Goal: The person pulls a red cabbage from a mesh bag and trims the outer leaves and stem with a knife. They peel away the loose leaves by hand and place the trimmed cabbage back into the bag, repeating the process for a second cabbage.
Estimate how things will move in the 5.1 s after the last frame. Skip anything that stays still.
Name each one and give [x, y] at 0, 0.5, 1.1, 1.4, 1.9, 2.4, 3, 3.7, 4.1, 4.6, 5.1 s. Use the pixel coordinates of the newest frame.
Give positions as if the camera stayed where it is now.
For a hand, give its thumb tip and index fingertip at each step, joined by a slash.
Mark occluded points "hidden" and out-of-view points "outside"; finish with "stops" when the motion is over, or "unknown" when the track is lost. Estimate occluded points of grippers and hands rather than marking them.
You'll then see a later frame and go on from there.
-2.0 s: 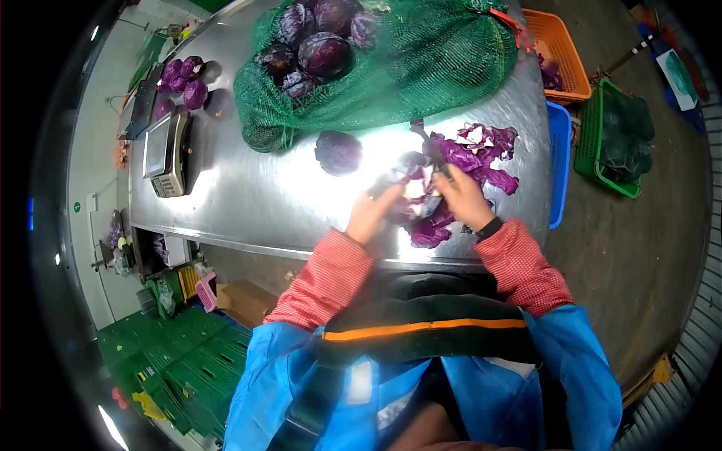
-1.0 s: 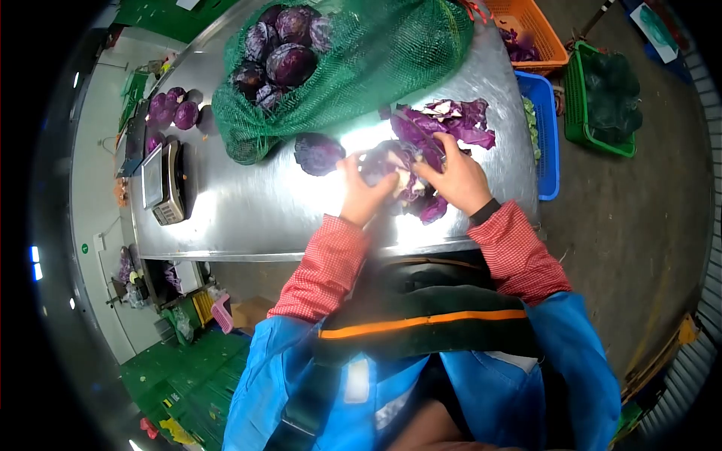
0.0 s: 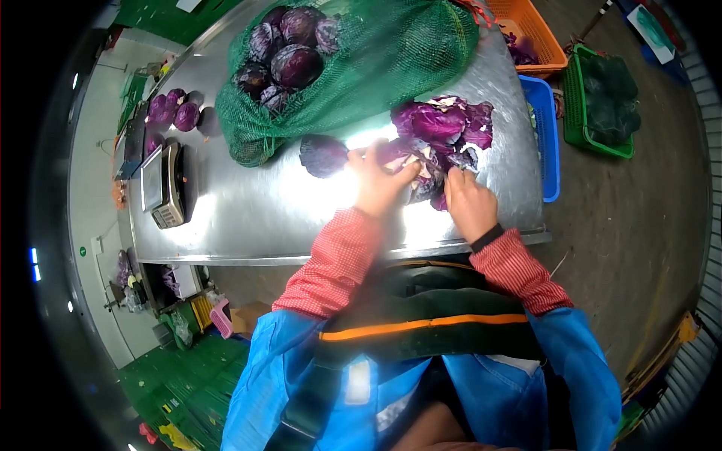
red cabbage: [404, 167] [404, 174] [392, 182] [396, 170] [415, 160] [405, 163] [418, 158] [412, 167] [395, 164] [417, 149] [418, 147]
curved knife with yellow handle: [441, 167] [438, 124] [430, 129] [455, 112] [449, 153] [419, 116] [447, 141] [443, 122] [422, 146] [445, 158] [439, 114]
left hand: [417, 168]/[384, 141] [416, 183]/[387, 148] [397, 196]/[373, 160] [389, 177]/[373, 166] [431, 171]/[399, 135] [420, 181]/[391, 145] [420, 161]/[400, 134] [413, 172]/[394, 147] [404, 176]/[363, 155] [434, 164]/[397, 123] [431, 171]/[398, 125]
right hand: [450, 183]/[457, 186] [431, 147]/[442, 136] [437, 146]/[444, 147] [456, 129]/[467, 127] [457, 164]/[464, 165] [433, 136]/[443, 134] [461, 168]/[466, 166] [443, 144]/[454, 136] [432, 165]/[440, 153] [454, 167]/[462, 169] [432, 142]/[445, 114]

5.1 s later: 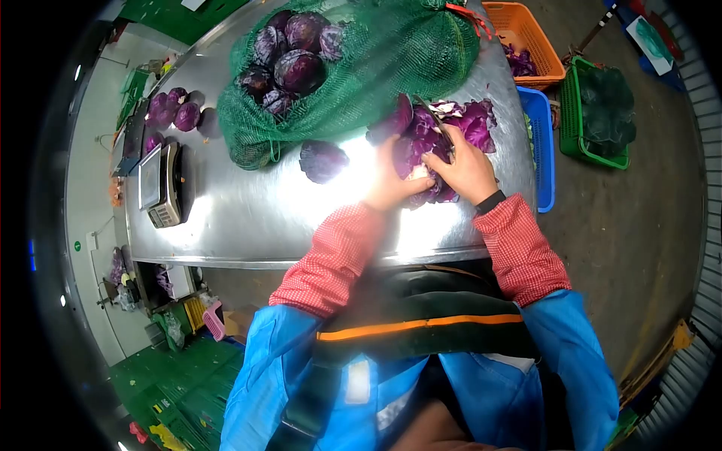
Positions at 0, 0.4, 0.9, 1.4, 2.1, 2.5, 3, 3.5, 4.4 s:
red cabbage: [417, 157] [416, 161] [411, 169] [400, 170] [423, 160] [421, 139] [417, 134] [419, 131] [420, 141]
curved knife with yellow handle: [439, 125] [433, 131] [450, 129] [403, 125] [439, 135] [443, 141] [456, 124] [448, 125] [424, 106]
left hand: [430, 180]/[398, 134] [432, 187]/[400, 137] [421, 193]/[397, 141] [406, 183]/[364, 148] [442, 181]/[394, 143] [430, 145]/[396, 100] [428, 147]/[392, 100] [430, 136]/[394, 93] [425, 166]/[397, 106]
right hand: [431, 152]/[445, 125] [434, 164]/[442, 137] [444, 157]/[453, 150] [417, 156]/[426, 138] [449, 155]/[451, 152] [456, 155]/[465, 155] [466, 123]/[474, 128] [457, 134]/[466, 135] [426, 121]/[427, 104]

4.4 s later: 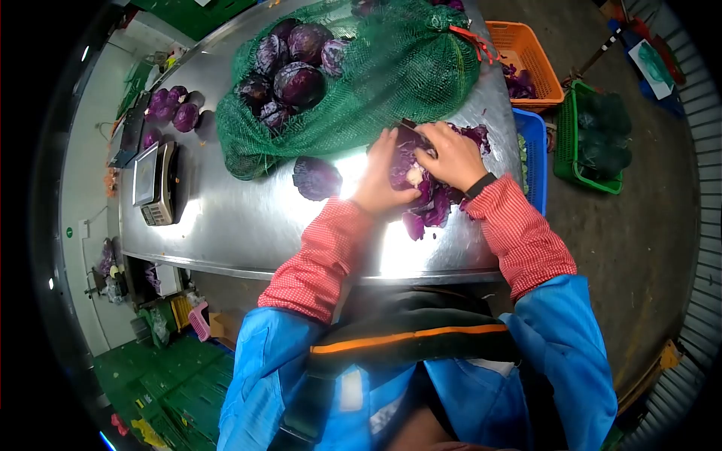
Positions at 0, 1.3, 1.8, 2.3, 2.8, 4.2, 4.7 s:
red cabbage: [412, 167] [398, 166] [400, 173] [393, 180] [395, 187] [409, 177] [409, 186]
curved knife with yellow handle: [419, 133] [431, 183] [442, 178] [421, 165] [449, 150] [420, 131] [437, 118]
left hand: [415, 192]/[391, 131] [411, 182]/[373, 142] [415, 193]/[381, 151] [410, 202]/[379, 157] [406, 210]/[378, 164] [412, 197]/[399, 149] [408, 217]/[410, 173]
right hand: [420, 148]/[421, 131] [448, 199]/[455, 200] [431, 187]/[452, 164] [420, 180]/[429, 166] [451, 171]/[460, 173] [417, 160]/[429, 137] [441, 141]/[453, 132]

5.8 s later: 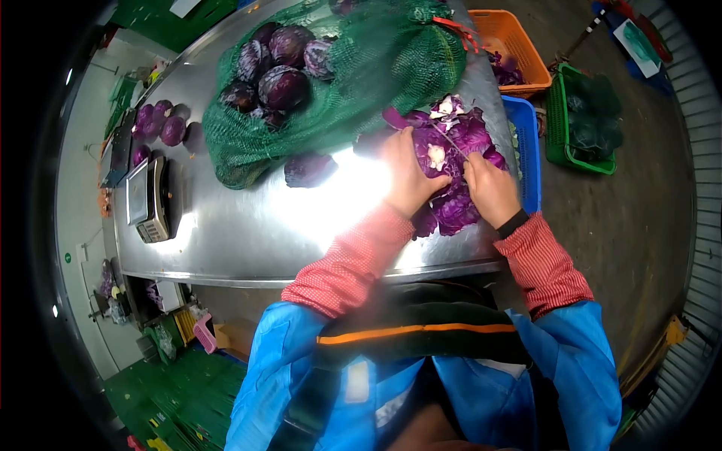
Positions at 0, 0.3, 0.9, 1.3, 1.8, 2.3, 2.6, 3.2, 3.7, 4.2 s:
red cabbage: [430, 158] [438, 147] [446, 147] [440, 149] [433, 168] [420, 155] [416, 155] [429, 162] [437, 165] [439, 169]
curved knife with yellow handle: [453, 144] [467, 161] [460, 151] [456, 145] [451, 138] [440, 138] [448, 155] [466, 193] [515, 192] [502, 190]
left hand: [443, 176]/[412, 128] [453, 166]/[430, 120] [459, 159]/[434, 122] [453, 162]/[432, 127] [440, 188]/[420, 141] [432, 178]/[397, 134] [430, 175]/[393, 132] [447, 182]/[410, 139] [450, 182]/[415, 143] [448, 187]/[416, 148]
right hand: [465, 168]/[472, 169] [474, 171]/[482, 177] [481, 159]/[483, 159] [501, 127]/[507, 133] [448, 149]/[458, 145] [426, 170]/[450, 151] [448, 164]/[461, 157] [476, 208]/[482, 213] [511, 210]/[510, 212] [504, 219]/[504, 221]

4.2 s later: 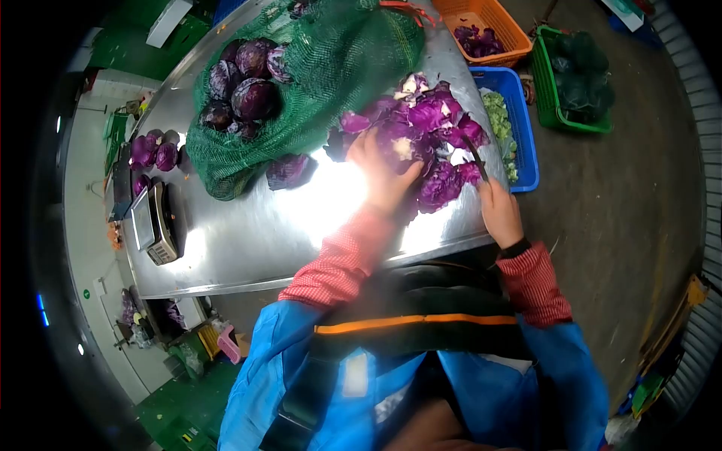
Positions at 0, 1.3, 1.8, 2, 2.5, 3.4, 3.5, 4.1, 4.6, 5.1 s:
red cabbage: [400, 148] [373, 156] [376, 157] [377, 156] [363, 164] [370, 163] [369, 163] [368, 168] [379, 156] [381, 160]
curved knife with yellow handle: [476, 159] [409, 135] [416, 151] [424, 145] [392, 139] [401, 118] [398, 117] [390, 124] [393, 112] [395, 113]
left hand: [415, 164]/[373, 132] [392, 177]/[348, 145] [391, 177]/[348, 145] [393, 176]/[348, 146] [373, 180]/[339, 149] [363, 183]/[343, 147] [359, 160]/[341, 147] [380, 179]/[349, 145] [389, 160]/[355, 133] [402, 167]/[380, 142]
right hand: [482, 189]/[484, 191] [410, 157]/[414, 145] [414, 165]/[423, 150] [422, 153]/[432, 148] [399, 161]/[396, 131] [395, 142]/[407, 132] [389, 140]/[402, 130] [393, 149]/[407, 136] [402, 131]/[414, 123] [406, 133]/[417, 123]

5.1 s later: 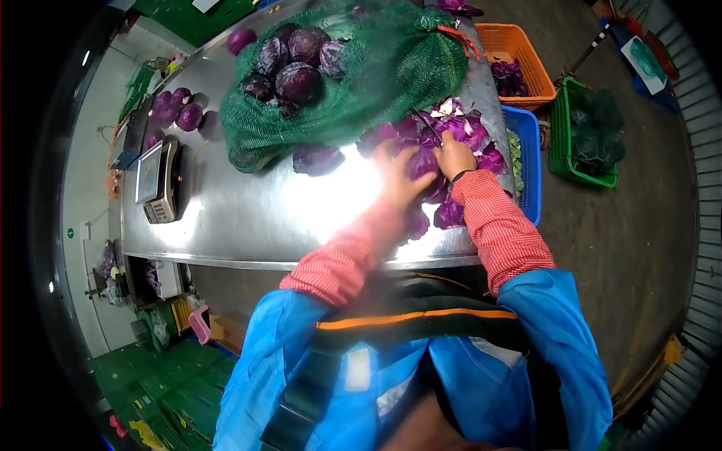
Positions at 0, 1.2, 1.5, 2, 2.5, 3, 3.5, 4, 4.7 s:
red cabbage: [413, 166] [399, 181] [388, 179] [389, 168] [394, 157] [398, 161] [378, 181] [369, 181] [360, 185]
curved knife with yellow handle: [430, 129] [433, 156] [449, 141] [423, 170] [417, 158] [417, 122] [427, 137] [437, 152] [397, 174]
left hand: [430, 177]/[416, 149] [417, 196]/[384, 159] [400, 199]/[376, 155] [405, 186]/[362, 152] [406, 166]/[371, 143] [402, 183]/[375, 145] [391, 201]/[360, 161] [361, 176]/[352, 164] [324, 170]/[360, 160]
right hand: [435, 149]/[447, 142] [432, 161]/[440, 160] [447, 166]/[453, 168] [428, 179]/[435, 179] [428, 164]/[436, 167] [412, 144]/[429, 129] [381, 178]/[408, 138] [435, 184]/[445, 174] [373, 193]/[381, 156]

